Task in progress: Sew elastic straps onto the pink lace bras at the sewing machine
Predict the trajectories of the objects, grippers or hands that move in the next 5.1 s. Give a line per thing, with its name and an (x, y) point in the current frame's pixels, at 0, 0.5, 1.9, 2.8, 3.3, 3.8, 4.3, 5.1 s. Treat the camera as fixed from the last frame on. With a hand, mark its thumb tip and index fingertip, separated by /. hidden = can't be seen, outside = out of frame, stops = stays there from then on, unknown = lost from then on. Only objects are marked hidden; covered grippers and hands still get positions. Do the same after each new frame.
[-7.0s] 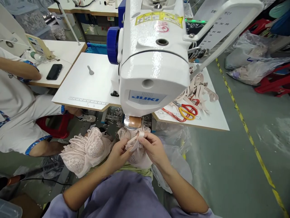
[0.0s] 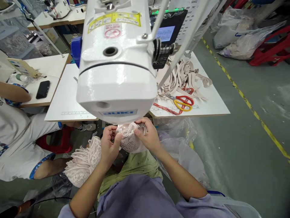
pink lace bra: (130, 137) (137, 148) (122, 154) (130, 147) (130, 140) (129, 145) (125, 146) (126, 146)
left hand: (119, 133)/(116, 128) (120, 141)/(117, 138) (105, 153)/(108, 157) (130, 164)/(129, 166) unknown
right hand: (135, 129)/(137, 123) (136, 133)/(136, 131) (128, 158)/(129, 156) (130, 143)/(129, 144) (124, 148)/(125, 144) (133, 150)/(134, 147) (129, 153)/(126, 152) (133, 155)/(133, 157)

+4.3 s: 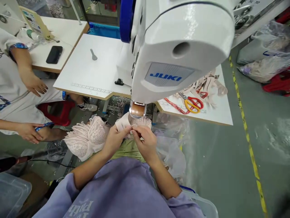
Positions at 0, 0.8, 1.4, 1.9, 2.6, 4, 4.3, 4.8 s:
pink lace bra: (132, 125) (133, 126) (132, 125) (133, 123) (135, 123) (130, 115) (128, 112) (130, 112)
left hand: (132, 126)/(132, 126) (133, 134)/(131, 139) (132, 134)/(130, 136) (131, 130)/(126, 134) (134, 130)/(131, 134) (119, 130)/(124, 107) (130, 125)/(135, 118) (132, 123)/(140, 112)
right hand: (136, 132)/(132, 130) (137, 135)/(137, 137) (136, 135)/(136, 138) (141, 133)/(142, 131) (139, 132)/(138, 130) (143, 117)/(144, 119) (144, 111)/(149, 115) (145, 110)/(141, 110)

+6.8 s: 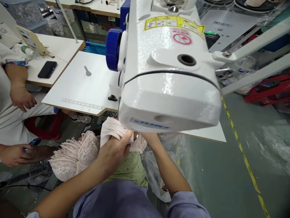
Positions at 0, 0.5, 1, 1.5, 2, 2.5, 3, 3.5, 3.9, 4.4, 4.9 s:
pink lace bra: (122, 134) (124, 136) (125, 138) (125, 138) (132, 150) (134, 156) (126, 153) (126, 152) (133, 148) (130, 150) (127, 150)
red and yellow scissors: (186, 122) (186, 122) (186, 122) (186, 122) (186, 122) (186, 122) (186, 122) (186, 122) (186, 122) (183, 125) (141, 175)
left hand: (127, 144)/(131, 131) (127, 143)/(130, 134) (129, 147)/(132, 131) (130, 149)/(128, 132) (140, 175)/(142, 159) (129, 167)/(125, 168) (124, 163)/(124, 169) (122, 162)/(122, 168) (123, 152)/(118, 160) (120, 151)/(118, 157) (117, 149)/(117, 155)

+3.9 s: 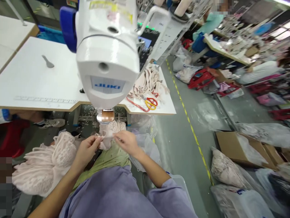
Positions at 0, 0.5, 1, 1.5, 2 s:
pink lace bra: (111, 133) (109, 133) (105, 134) (105, 133) (102, 134)
red and yellow scissors: (149, 102) (149, 107) (121, 152) (115, 148) (118, 151)
left hand: (102, 137)/(99, 146) (99, 136)/(98, 143) (95, 135)/(97, 141) (98, 139)/(99, 145) (96, 136)/(96, 145)
right hand: (117, 136)/(114, 134) (151, 109)/(151, 105) (123, 156)/(121, 148) (116, 151)/(114, 144) (119, 158)/(116, 147)

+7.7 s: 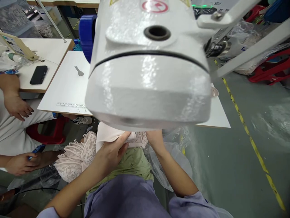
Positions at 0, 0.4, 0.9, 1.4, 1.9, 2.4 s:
pink lace bra: (121, 136) (122, 136) (129, 144) (142, 152) (136, 152) (128, 153)
left hand: (125, 145)/(128, 130) (126, 145)/(127, 128) (136, 161)/(138, 145) (141, 179)/(143, 161) (127, 167)/(127, 167) (121, 169)/(121, 164)

